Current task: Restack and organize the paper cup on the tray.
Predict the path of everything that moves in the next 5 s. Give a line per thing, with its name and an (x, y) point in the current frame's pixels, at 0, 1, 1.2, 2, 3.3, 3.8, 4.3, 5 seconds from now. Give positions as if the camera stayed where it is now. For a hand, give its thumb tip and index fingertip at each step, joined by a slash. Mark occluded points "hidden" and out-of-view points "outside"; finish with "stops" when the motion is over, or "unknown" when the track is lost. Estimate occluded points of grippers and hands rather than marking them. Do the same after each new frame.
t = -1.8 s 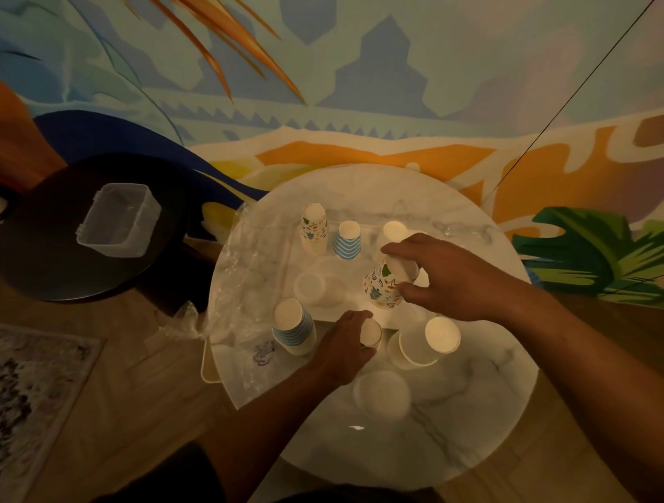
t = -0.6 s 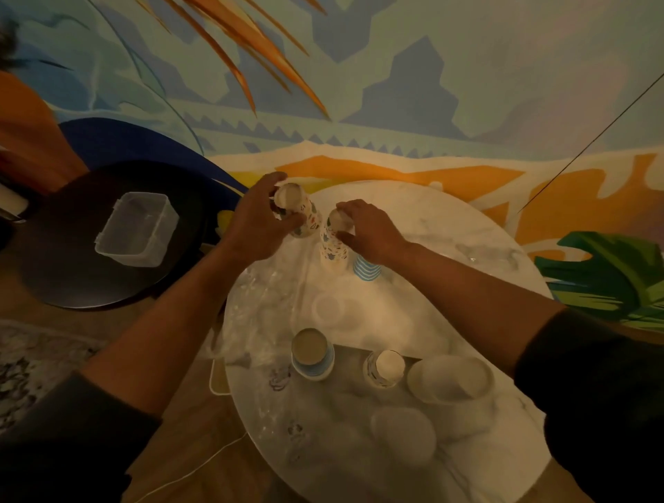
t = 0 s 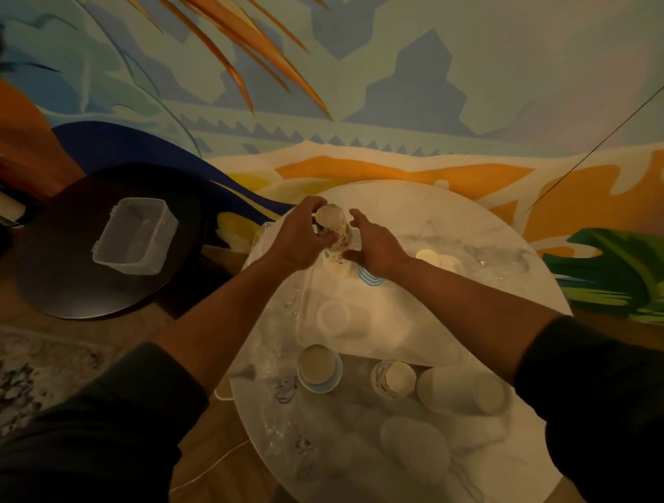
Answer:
floral paper cup: (332, 226) (344, 251) (344, 251) (344, 251) (344, 251) hidden hidden hidden
floral paper cup: (394, 379) (394, 379) (390, 377) (409, 369) (363, 218) (337, 238) hidden hidden
floral paper cup: hidden hidden hidden (390, 392) (288, 235) (312, 215) (338, 235) (344, 247)
left hand: (335, 237)/(324, 205) (393, 342)/(387, 298) (415, 407)/(401, 349) (403, 405)/(391, 360) (288, 235)/(262, 207) (307, 214)/(288, 194) (345, 240)/(330, 216) (363, 304)/(345, 268)
right hand: (344, 257)/(354, 212) (402, 365)/(392, 331) (406, 397)/(388, 352) (423, 383)/(410, 341) (369, 230)/(376, 191) (341, 248)/(344, 220) (366, 258)/(370, 223) (390, 382)/(390, 347)

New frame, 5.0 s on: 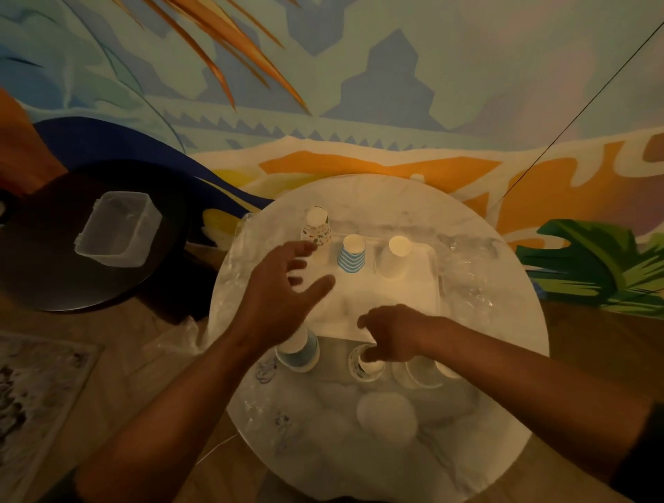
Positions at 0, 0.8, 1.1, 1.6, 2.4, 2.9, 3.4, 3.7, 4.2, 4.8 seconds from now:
floral paper cup: (366, 360) (371, 358) (395, 322) (414, 316) (350, 211) (313, 224) hidden hidden hidden hidden
floral paper cup: hidden hidden (372, 368) (376, 361) (291, 225) (272, 190) (310, 208) (317, 218) stops
left hand: (330, 276)/(314, 244) (366, 380)/(349, 336) (376, 386)/(359, 339) (380, 377)/(372, 335) (294, 239)/(279, 200) (273, 192)/(259, 165) (312, 214)/(301, 185) (322, 224)/(312, 201) (349, 252)/(337, 215) (389, 370)/(381, 335)
right hand: (362, 356)/(364, 326) (383, 367)/(380, 333) (404, 336)/(400, 294) (422, 333)/(420, 289) (358, 222)/(366, 188) (314, 225)/(316, 195) (329, 238)/(334, 189) (352, 240)/(354, 201) (376, 283)/(376, 251) (424, 389)/(417, 344)

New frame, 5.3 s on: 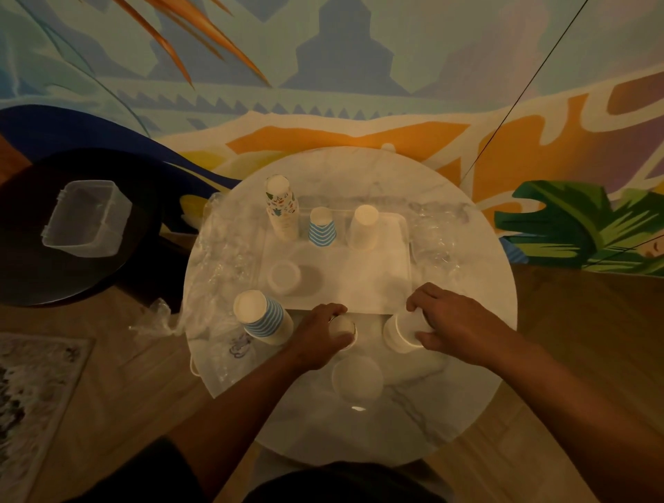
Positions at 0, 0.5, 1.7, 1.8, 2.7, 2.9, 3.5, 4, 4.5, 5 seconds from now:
floral paper cup: (343, 331) (342, 332) (366, 298) (373, 294) (357, 186) (316, 156) (277, 190) hidden hidden hidden
floral paper cup: hidden hidden (344, 326) (345, 323) (274, 207) (230, 163) (229, 151) (268, 181) (273, 190) (272, 190)
tall stack of white paper cups: (407, 330) (404, 316) stops
left hand: (352, 337)/(345, 308) (339, 339)/(332, 315) (352, 343)/(342, 312) (355, 340)/(344, 311) (287, 225)/(268, 188) (239, 175)/(218, 144) (231, 162)/(208, 137) (273, 191)/(259, 161) (283, 204)/(267, 173) (304, 240)/(290, 196)
right hand: (414, 337)/(406, 307) (382, 329)/(380, 298) (364, 313)/(363, 269) (372, 310)/(370, 263) (353, 196)/(371, 154) (314, 164)/(328, 128) (269, 196)/(276, 164) (291, 208)/(300, 171) (315, 219)/(323, 185) (330, 327)/(329, 290)

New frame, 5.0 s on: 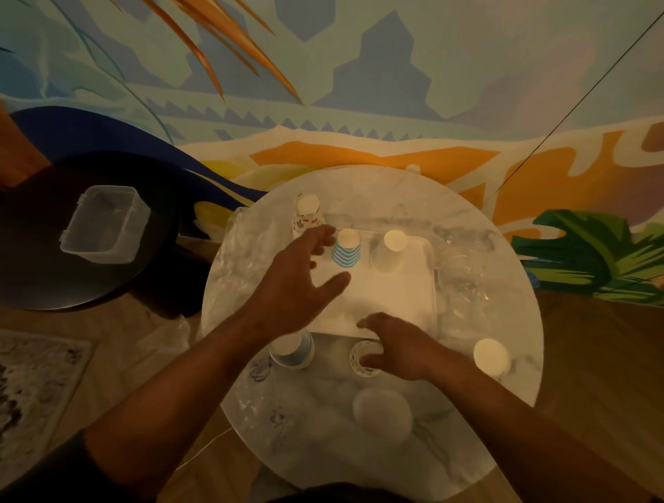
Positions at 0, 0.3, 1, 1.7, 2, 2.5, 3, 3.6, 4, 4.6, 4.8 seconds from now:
floral paper cup: (366, 358) (368, 357) (394, 339) (431, 303) (426, 270) (362, 189) (308, 207) hidden hidden hidden hidden
floral paper cup: hidden hidden (375, 360) (379, 359) (373, 336) (282, 204) (257, 172) (302, 194) (307, 207) stops
left hand: (346, 274)/(333, 227) (377, 316)/(366, 269) (369, 374)/(360, 331) (391, 373)/(382, 341) (382, 349)/(370, 301) (288, 203)/(271, 174) (260, 167)/(244, 144) (309, 196)/(296, 172) (315, 211)/(305, 187) (262, 288)/(267, 273) (261, 348)/(271, 315)
right hand: (360, 359)/(357, 318) (367, 378)/(367, 339) (396, 353)/(395, 305) (433, 320)/(437, 265) (428, 288)/(441, 234) (358, 202)/(371, 155) (304, 212)/(304, 176) (327, 234)/(338, 189) (341, 239)/(347, 201) (312, 288)/(311, 259) (291, 359)/(297, 300)

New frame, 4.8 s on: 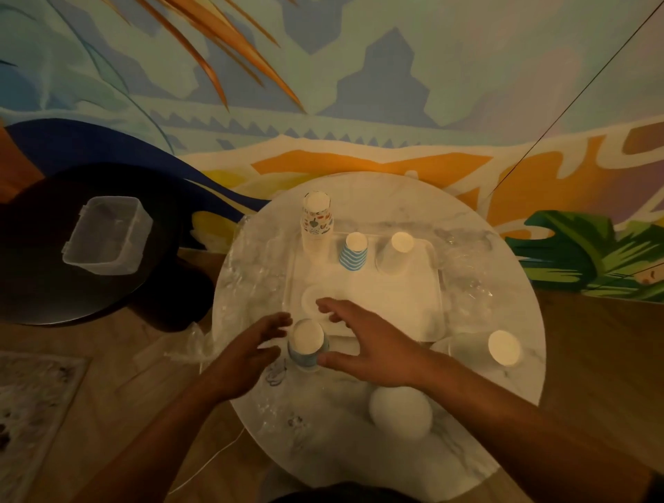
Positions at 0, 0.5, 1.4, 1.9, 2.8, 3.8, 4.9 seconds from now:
stack of blue striped cups: (308, 343) (329, 347) (369, 346) (362, 359) (375, 355) stops
blue striped paper cup: hidden hidden hidden (380, 332) (386, 216) (357, 247) (359, 259)
blue striped paper cup: hidden hidden hidden hidden (371, 315) (335, 255) (369, 234)
left hand: (280, 350)/(288, 317) (325, 369)/(322, 326) (362, 370)/(355, 324) (369, 372)/(359, 323) (361, 334)/(353, 292) (332, 283)/(324, 254) (376, 381)/(376, 321)
right hand: (318, 357)/(318, 300) (332, 360)/(330, 318) (371, 359)/(367, 320) (385, 342)/(378, 303) (386, 220)/(389, 193) (359, 241)/(357, 213) (363, 239)/(364, 211)

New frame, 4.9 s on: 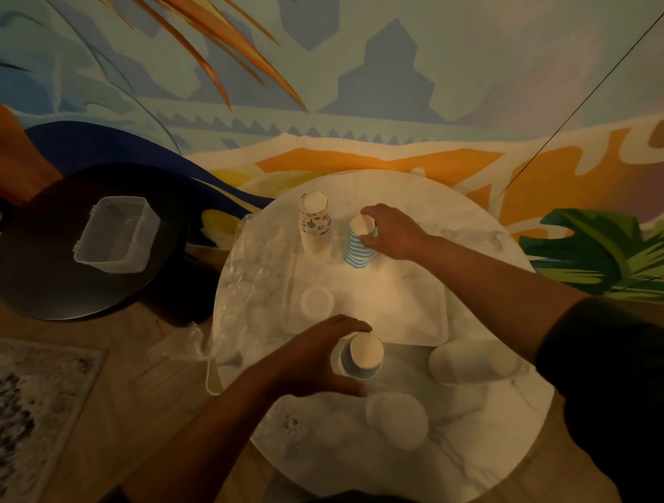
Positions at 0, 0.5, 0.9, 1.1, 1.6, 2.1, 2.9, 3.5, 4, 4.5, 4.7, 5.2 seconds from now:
blue striped paper cup: (360, 238) (358, 253) (358, 253) (358, 253) (358, 253) hidden hidden hidden hidden hidden hidden hidden
blue striped paper cup: (362, 355) (364, 340) (364, 310) (365, 297) (367, 226) (361, 251) hidden hidden hidden hidden hidden hidden
blue striped paper cup: hidden hidden (362, 359) (362, 359) (362, 356) (367, 346) (355, 261) (364, 243) (362, 252) hidden hidden hidden
blue striped paper cup: hidden hidden hidden hidden hidden hidden (362, 357) (362, 356) (362, 346) (360, 265) (365, 236) (363, 245)
left hand: (367, 388)/(370, 326) (365, 353)/(365, 308) (358, 321)/(327, 231) (354, 317)/(324, 227) (366, 378)/(372, 315) (370, 356)/(374, 312) (353, 255)/(340, 220) (366, 383)/(374, 322) (363, 355)/(369, 309) (359, 262)/(340, 210) (350, 255)/(323, 213) (370, 376)/(371, 334)
right hand: (362, 240)/(364, 211) (355, 252)/(351, 236) (367, 313)/(353, 273) (368, 296)/(355, 256) (372, 231)/(372, 199) (367, 254)/(366, 230) (356, 270)/(351, 210) (365, 251)/(366, 219) (373, 262)/(361, 230) (358, 277)/(355, 220) (355, 249)/(359, 196) (361, 253)/(367, 222)

